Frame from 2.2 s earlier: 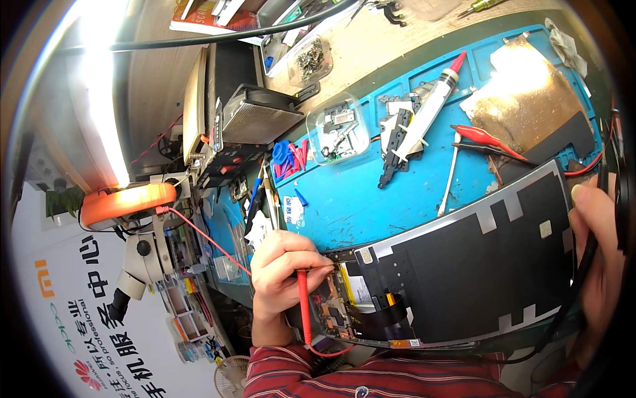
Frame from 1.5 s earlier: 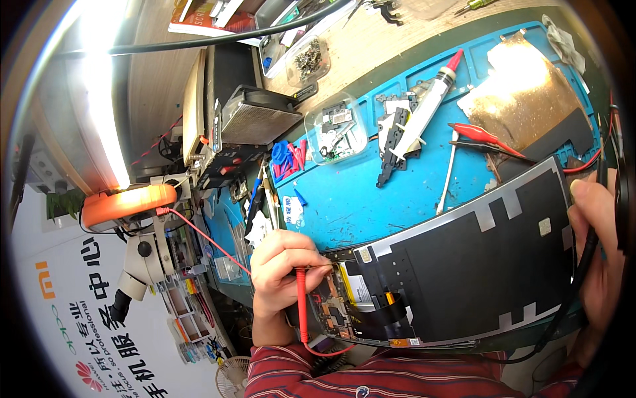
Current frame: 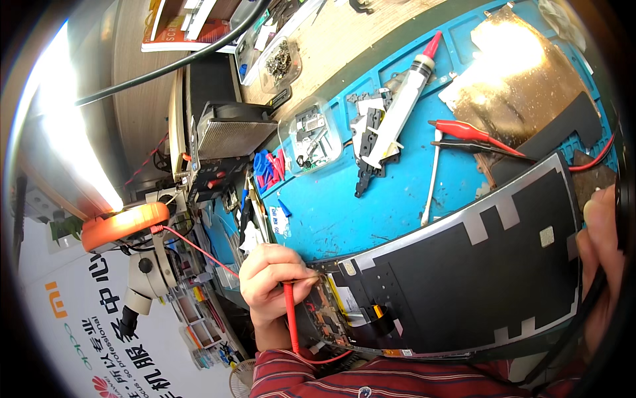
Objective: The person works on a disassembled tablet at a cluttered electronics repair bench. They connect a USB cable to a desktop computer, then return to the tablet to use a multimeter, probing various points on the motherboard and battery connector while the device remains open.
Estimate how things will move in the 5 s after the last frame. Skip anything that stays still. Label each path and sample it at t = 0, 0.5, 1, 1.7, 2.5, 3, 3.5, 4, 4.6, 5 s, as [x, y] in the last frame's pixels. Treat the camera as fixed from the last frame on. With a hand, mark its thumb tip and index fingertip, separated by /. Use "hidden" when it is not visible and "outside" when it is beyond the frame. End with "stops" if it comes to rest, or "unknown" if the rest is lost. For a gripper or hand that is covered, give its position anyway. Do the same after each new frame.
red multimeter probe: [291, 314] [293, 314] [309, 304] [332, 275] [318, 290] [295, 291] [295, 297] [296, 295] [300, 294] [303, 289]
black multimeter probe: hidden [597, 265] [583, 284] [322, 257] [343, 239] [340, 257] [350, 263] [343, 260] [345, 258] [363, 245]
orange battery flex cable: hidden hidden hidden [312, 247] [300, 258] [302, 258] [310, 256] [306, 254] [307, 255] [313, 256]
left hand: [320, 275]/[306, 270] [320, 273]/[309, 268] [329, 270]/[316, 260] [332, 246]/[304, 237] [319, 255]/[296, 246] [314, 268]/[295, 253] [319, 279]/[302, 263] [319, 277]/[303, 260] [321, 273]/[305, 258] [318, 273]/[308, 256]

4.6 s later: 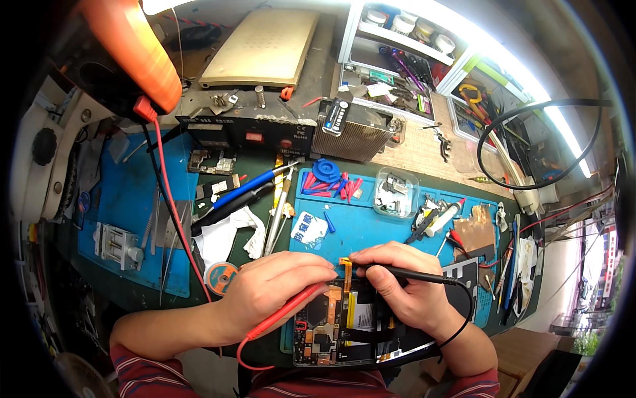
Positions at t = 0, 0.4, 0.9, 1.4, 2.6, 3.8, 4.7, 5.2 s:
red multimeter probe: [286, 309] [291, 305] [293, 298] [286, 297] hidden hidden hidden hidden
black multimeter probe: [409, 275] [414, 270] [409, 264] [407, 246] [397, 297] [398, 288] [423, 275] [417, 256]
orange battery flex cable: [348, 271] [349, 272] [348, 273] [334, 300] [335, 292] [345, 272] stops
left hand: [321, 292]/[327, 273] [325, 290]/[334, 272] [324, 288]/[334, 270] [326, 289]/[329, 268] [340, 282]/[346, 263] [335, 279]/[346, 269] [337, 274]/[340, 272] [336, 275]/[341, 276]
right hand: [363, 273]/[360, 260] [372, 266]/[361, 258] [369, 266]/[362, 257] [378, 244]/[362, 250] [361, 279]/[364, 267] [360, 270]/[363, 256] [376, 282]/[368, 264] [371, 268]/[366, 260]

